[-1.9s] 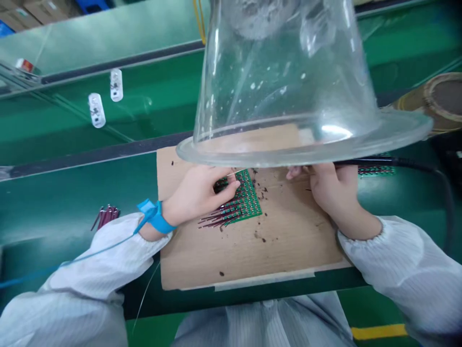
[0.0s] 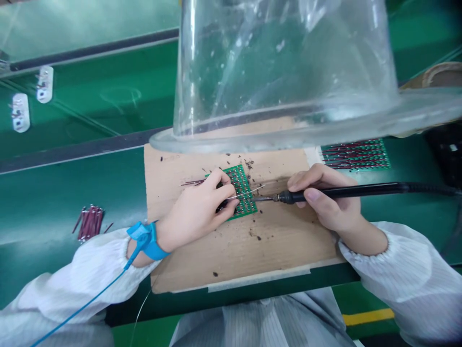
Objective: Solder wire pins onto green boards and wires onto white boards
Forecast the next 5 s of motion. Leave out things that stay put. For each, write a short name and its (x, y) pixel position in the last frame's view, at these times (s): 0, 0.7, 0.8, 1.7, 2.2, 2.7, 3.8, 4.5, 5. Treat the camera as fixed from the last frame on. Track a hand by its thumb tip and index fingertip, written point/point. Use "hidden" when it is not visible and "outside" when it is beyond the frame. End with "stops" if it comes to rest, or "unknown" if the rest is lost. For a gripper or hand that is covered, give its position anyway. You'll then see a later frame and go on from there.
black soldering iron: (325, 194) (325, 195) (326, 197) (324, 195) (349, 178) hidden (314, 191) (335, 186) (327, 198)
thin solder wire: (243, 194) (243, 192) (244, 192) (244, 190) (244, 189) (170, 176) (230, 177) (232, 183) (237, 189)
green circuit board with wire pins: (236, 192) (236, 191) (236, 192) (235, 192) (235, 193) (228, 188) (228, 188) (228, 188) (229, 184)
left hand: (234, 199)/(228, 203) (233, 199)/(228, 201) (233, 199)/(228, 201) (233, 198)/(228, 201) (233, 199)/(228, 201) (169, 184)/(173, 178) (223, 195)/(227, 194) (232, 195)/(230, 199) (233, 198)/(227, 201)
right hand: (303, 192)/(295, 191) (299, 196)/(292, 193) (300, 199)/(292, 194) (298, 196)/(291, 192) (331, 165)/(321, 174) unknown

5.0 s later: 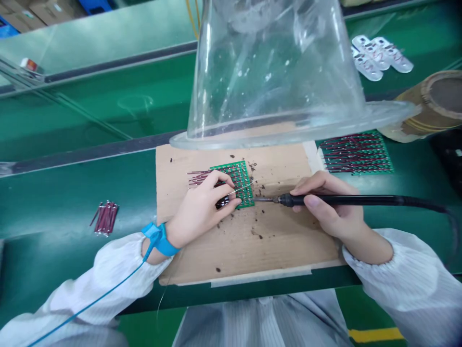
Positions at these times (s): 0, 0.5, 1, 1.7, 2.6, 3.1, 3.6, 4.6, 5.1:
black soldering iron: (325, 200) (323, 200) (321, 202) (320, 200) (333, 181) (326, 186) (335, 187) (338, 178) (340, 174)
thin solder wire: (240, 190) (239, 189) (239, 189) (240, 189) (241, 185) (166, 195) (79, 207) (77, 194) (183, 87)
right hand: (300, 196)/(294, 195) (298, 197)/(292, 197) (295, 199)/(289, 196) (297, 196)/(292, 195) (318, 173)/(311, 175) (308, 179)/(299, 175) (314, 176)/(303, 175) unknown

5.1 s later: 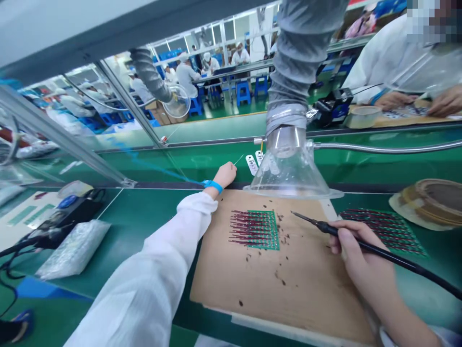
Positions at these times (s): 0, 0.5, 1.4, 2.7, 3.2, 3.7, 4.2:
black soldering iron: (346, 237) (368, 245) (284, 237) (340, 249) stops
thin solder wire: (238, 161) (237, 168) (236, 182) hidden hidden (209, 187) hidden
green circuit board with wire pins: (261, 229) (261, 229) (262, 234) (270, 270) stops
white oval board: (252, 165) (247, 163) (234, 202) stops
white oval board: (261, 159) (261, 159) (261, 159) hidden (261, 203) stops
white oval board: (277, 165) (277, 165) (277, 165) (277, 165) (218, 163) (216, 195) (238, 205)
left hand: (238, 168)/(236, 169) (248, 168)/(244, 164) (228, 189)/(233, 187) unknown
right hand: (337, 228)/(330, 226) (345, 229)/(337, 225) (264, 248)/(266, 219) (319, 239)/(319, 229) stops

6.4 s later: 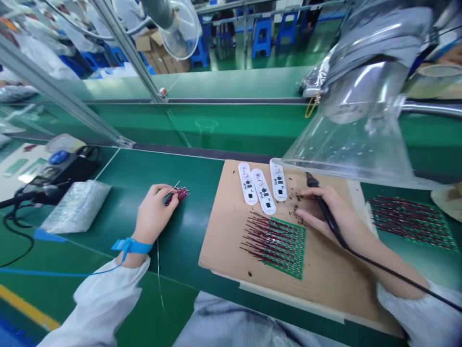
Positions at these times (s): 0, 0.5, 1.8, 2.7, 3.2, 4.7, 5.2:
black soldering iron: (326, 212) (308, 210) hidden (358, 207) (349, 207) (340, 206) (330, 212)
thin solder wire: (173, 188) hidden (257, 178) stops
white oval board: (263, 191) (269, 195) (273, 194) stops
white oval board: (279, 180) (280, 191) (287, 194) stops
white oval board: (248, 183) (256, 184) (261, 185) stops
left hand: (175, 195)/(176, 194) (265, 205)/(260, 175) (260, 183)/(261, 183) (260, 183)/(261, 183) (261, 183)/(261, 184) (259, 179)/(256, 180) (259, 180)/(256, 180)
right hand: (299, 212)/(302, 196) (287, 208)/(285, 192) unknown

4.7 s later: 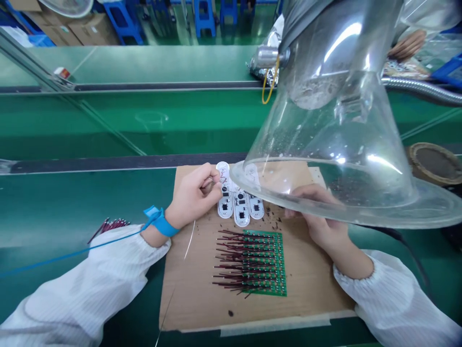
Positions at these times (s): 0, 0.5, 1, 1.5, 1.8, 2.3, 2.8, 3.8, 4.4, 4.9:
black soldering iron: (310, 204) (301, 212) (301, 211) (302, 203) (289, 206) (286, 208) (290, 207) (296, 204) (283, 206) (284, 206)
thin solder wire: (219, 183) (218, 183) (215, 180) (207, 175) (209, 175) (212, 176) (210, 176) (207, 175) (212, 179) (209, 174)
left hand: (220, 185)/(216, 187) (221, 184)/(217, 186) (211, 179)/(211, 181) (201, 175)/(203, 174) (203, 175)/(205, 175) (204, 175)/(207, 177) (201, 175)/(203, 177) (201, 173)/(202, 175) (204, 177)/(206, 179) (202, 173)/(205, 174)
right hand: (297, 202)/(288, 199) (280, 205)/(277, 207) (282, 206)/(275, 201) (280, 192)/(274, 194) (268, 196)/(263, 193) (262, 199)/(259, 199) (266, 198)/(262, 195) (275, 196)/(270, 192) (259, 202)/(256, 193) (259, 203)/(255, 191)

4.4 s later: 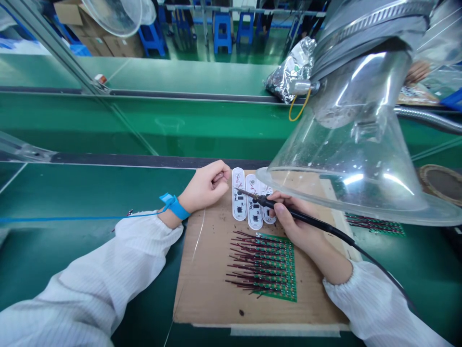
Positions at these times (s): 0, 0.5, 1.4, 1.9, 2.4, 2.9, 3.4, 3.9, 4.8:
black soldering iron: (296, 214) (297, 214) (376, 231) (394, 240) (368, 237) (347, 237) (291, 264) (296, 233) (364, 249)
thin solder wire: (230, 183) (228, 179) (220, 263) (226, 263) (189, 202) (145, 245) (92, 299) (95, 295) (262, 244)
green circuit board with wire pins: (272, 266) (272, 266) (272, 266) (272, 266) (272, 266) (272, 266) (270, 260) (273, 230) (273, 230)
white oval board: (253, 202) (253, 202) (266, 209) (281, 182) (194, 140) stops
white oval board: (268, 201) (268, 201) (278, 206) (248, 164) (211, 114) stops
white oval board: (239, 194) (239, 194) (244, 188) (243, 174) (226, 153) (198, 135) (150, 124) stops
left hand: (222, 181)/(225, 183) (222, 177)/(224, 178) (259, 233)/(268, 219) (256, 224)/(271, 208) (208, 152)/(211, 163) (215, 148)/(211, 147) (119, 193)/(123, 208) (131, 215)/(131, 218) (270, 233)/(267, 235)
right hand: (273, 208)/(270, 200) (273, 209)/(269, 198) (363, 214)/(352, 211) (378, 218)/(363, 213) (344, 219)/(330, 208) (325, 223)/(312, 210) (272, 280)/(269, 251) (277, 246)/(270, 221) (336, 234)/(337, 218)

